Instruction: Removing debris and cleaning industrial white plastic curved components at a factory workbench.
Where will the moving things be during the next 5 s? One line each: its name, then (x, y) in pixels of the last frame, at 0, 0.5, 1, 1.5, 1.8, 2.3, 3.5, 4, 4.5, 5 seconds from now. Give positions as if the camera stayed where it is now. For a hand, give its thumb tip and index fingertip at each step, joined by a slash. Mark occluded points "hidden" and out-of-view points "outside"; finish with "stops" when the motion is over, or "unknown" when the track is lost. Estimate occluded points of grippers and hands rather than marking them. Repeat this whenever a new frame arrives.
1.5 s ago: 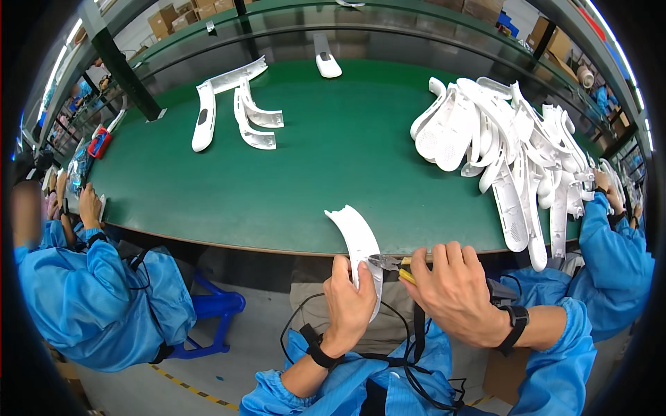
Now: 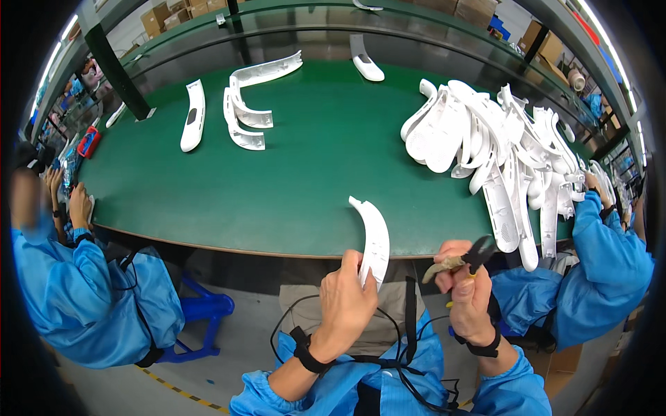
white curved plastic shell: (376, 250) (380, 245) (382, 241) (382, 242) (381, 243) (377, 256) (363, 253) (359, 247) (366, 257) (367, 256)
yellow-handled cutting pliers: (470, 268) (435, 294) (438, 318) (434, 326) (425, 307) (475, 276) (408, 267) (402, 265) (393, 275) (392, 282)
small wooden scraper stick: (442, 267) (413, 269) (397, 270) (395, 272) (395, 268) (433, 272) hidden hidden hidden hidden
left hand: (367, 266)/(358, 266) (371, 263)/(360, 265) (375, 264)/(364, 262) (373, 265)/(363, 262) (375, 266)/(363, 264) (375, 264)/(370, 266) (373, 271)/(371, 262) (366, 268)/(365, 262) (363, 265)/(363, 268) (362, 268)/(359, 275)
right hand: (458, 281)/(437, 258) (406, 279)/(409, 261) (399, 301)/(406, 284) (396, 304)/(403, 291) (399, 288)/(394, 281) (440, 268)/(441, 265) (437, 277)/(437, 253) (419, 277)/(432, 252) (398, 283)/(417, 285) (385, 286)/(401, 297)

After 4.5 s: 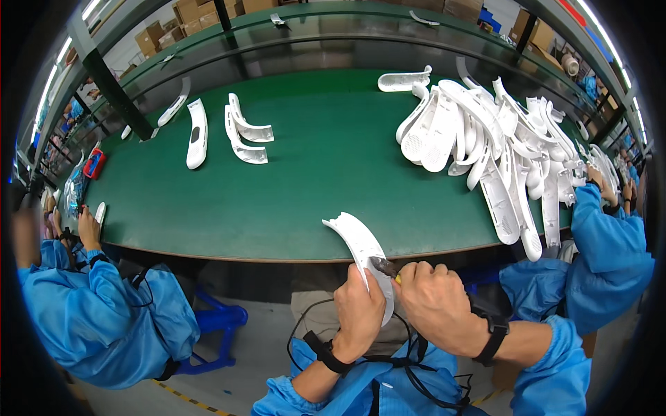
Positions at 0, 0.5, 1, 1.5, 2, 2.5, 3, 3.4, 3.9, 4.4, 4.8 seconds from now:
white curved plastic shell: (369, 259) (370, 258) (375, 249) (382, 250) stops
yellow-handled cutting pliers: (396, 275) (396, 282) (402, 272) (416, 263) (414, 262) (413, 262) (414, 262) (414, 260) (426, 258) (414, 261) (412, 262)
right hand: (402, 282)/(421, 283) (389, 285)/(406, 296) (397, 281)/(419, 285) (418, 274)/(443, 266) (418, 277)/(440, 261) (417, 276)/(439, 261) (417, 272)/(436, 262) (417, 269)/(438, 258) (429, 266)/(449, 254) (416, 269)/(437, 260) (414, 275)/(434, 261)

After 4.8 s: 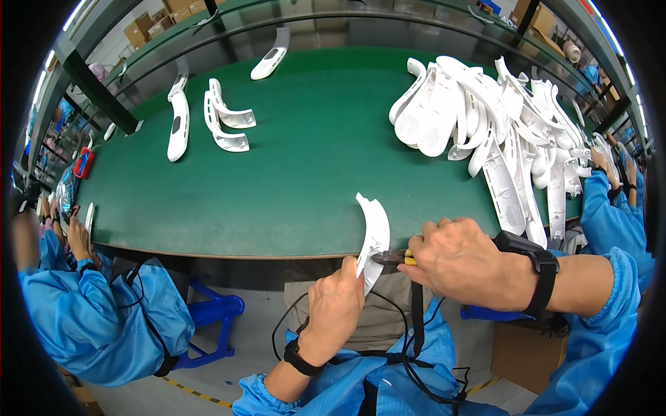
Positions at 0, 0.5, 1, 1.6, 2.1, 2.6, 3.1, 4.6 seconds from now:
white curved plastic shell: (375, 243) (375, 243) (374, 244) (381, 252) (373, 252) (376, 248) (376, 247) (371, 260)
yellow-handled cutting pliers: (407, 257) (406, 258) (404, 259) (474, 260) (432, 313) (417, 304) (429, 311) (493, 189)
small wooden scraper stick: hidden hidden hidden (430, 256) (394, 269) (381, 264) (382, 266) (474, 224)
left hand: (358, 273)/(353, 272) (359, 275)/(352, 270) (360, 271)/(354, 272) (375, 260)/(381, 267) (370, 256)/(378, 258) (370, 255)/(375, 261) (371, 254)/(375, 257) (368, 261)/(374, 269)
right hand: (410, 272)/(431, 257) (410, 272)/(434, 257) (422, 270)/(435, 261) (429, 276)/(426, 249) (404, 299)/(406, 288) (391, 294)/(391, 280) (397, 296)/(398, 286) (474, 194)/(460, 192)

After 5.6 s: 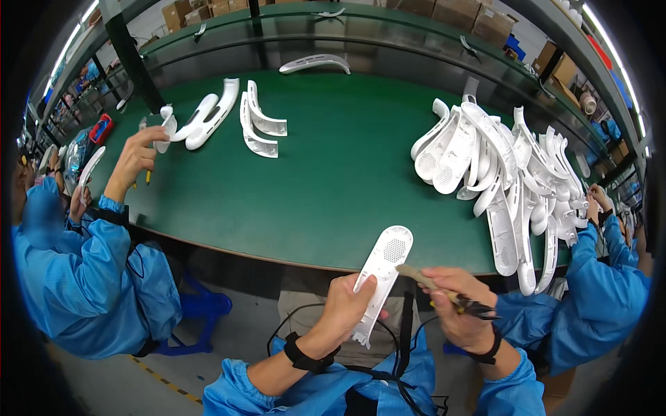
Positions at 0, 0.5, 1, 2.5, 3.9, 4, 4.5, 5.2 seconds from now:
white curved plastic shell: (379, 279) (382, 281) (384, 280) (383, 277) (368, 273) stops
yellow-handled cutting pliers: (461, 303) (425, 301) (420, 305) (438, 287) (419, 314) (428, 298) (422, 286) (416, 281)
small wooden scraper stick: (420, 278) (396, 283) (390, 280) (398, 269) (387, 284) (394, 271) (394, 269) (387, 273)
left hand: (375, 275)/(383, 285) (375, 277)/(387, 286) (377, 278)/(387, 285) (375, 279)/(379, 284) (362, 274)/(351, 269) (361, 271)/(351, 266) (359, 271)/(349, 265) (360, 277)/(355, 245)
right hand: (426, 293)/(431, 276) (398, 294)/(398, 283) (397, 294)/(397, 284) (400, 280)/(401, 266) (390, 290)/(390, 279) (397, 282)/(399, 271) (391, 275)/(393, 261) (386, 276)/(385, 266)

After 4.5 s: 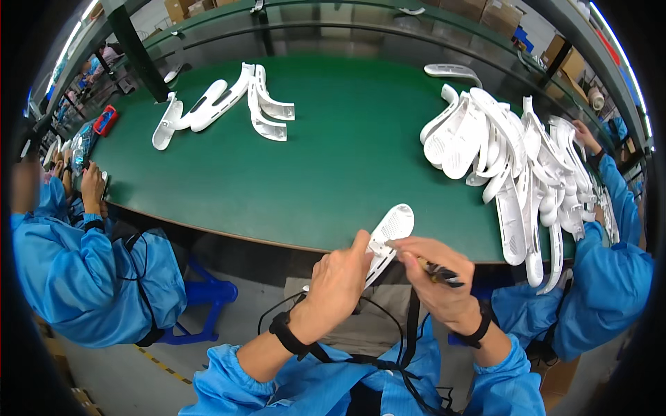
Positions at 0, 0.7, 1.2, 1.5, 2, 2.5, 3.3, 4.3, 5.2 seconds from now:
white curved plastic shell: (379, 252) (374, 255) (373, 253) (374, 294) (368, 308) (367, 303) (365, 296) (368, 271) (347, 268)
yellow-handled cutting pliers: (435, 271) (429, 266) (436, 261) (511, 289) (467, 301) (459, 301) (457, 298) (441, 365) (422, 336)
small wooden scraper stick: (406, 253) (399, 256) (400, 252) (453, 313) (435, 347) (435, 340) (428, 340) hidden (386, 362)
left hand: (369, 254)/(359, 248) (370, 261)/(366, 227) (366, 260)/(360, 226) (364, 294)/(375, 281) (355, 307)/(353, 306) (350, 294)/(352, 297) (357, 289)/(352, 287) (346, 278)/(370, 269) (313, 245)/(340, 244)
right hand: (403, 259)/(405, 244) (398, 260)/(397, 249) (405, 259)/(404, 250) (499, 277)/(482, 272) (448, 292)/(430, 285) (446, 280)/(425, 282) (446, 281)/(424, 282) (402, 352)/(418, 334) (414, 307)/(392, 296)

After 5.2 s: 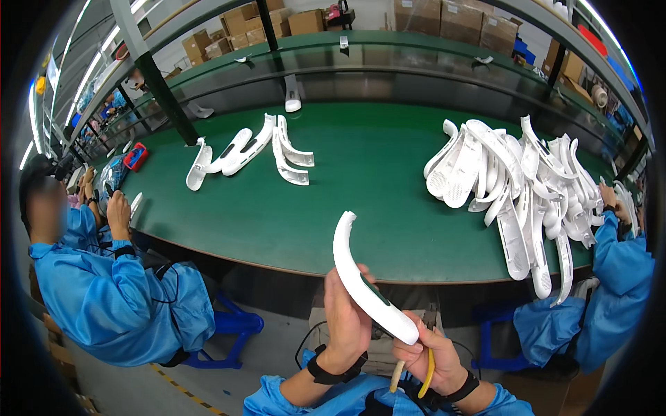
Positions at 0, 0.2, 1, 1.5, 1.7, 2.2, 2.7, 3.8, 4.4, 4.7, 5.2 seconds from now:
white curved plastic shell: (361, 290) (358, 291) (371, 276) (362, 272) (367, 270) (380, 269) (380, 269) (361, 267) (365, 264) (370, 270) (373, 273)
yellow-handled cutting pliers: (430, 348) (427, 349) (430, 361) (413, 388) (413, 388) (424, 288) (410, 297) (392, 300) (393, 299) (394, 298) (398, 300)
small wooden scraper stick: (398, 372) (393, 376) (400, 382) (393, 399) (398, 403) hidden hidden hidden hidden hidden hidden
left hand: (332, 271)/(355, 270) (354, 277)/(372, 282) (386, 282)/(395, 285) (369, 271)/(371, 267) (368, 270)/(368, 272) (377, 286)/(368, 295) (377, 287)/(368, 296) (365, 286)/(364, 275) (371, 283)/(368, 285) stops
right hand: (422, 322)/(402, 314) (419, 325)/(398, 317) (415, 325)/(399, 327) (402, 384)/(384, 379) (404, 400)/(396, 390) (426, 314)/(439, 272) (413, 319)/(429, 285) (392, 317)/(410, 290) (392, 315)/(409, 291) (394, 313)/(408, 309) (397, 307)/(407, 315)

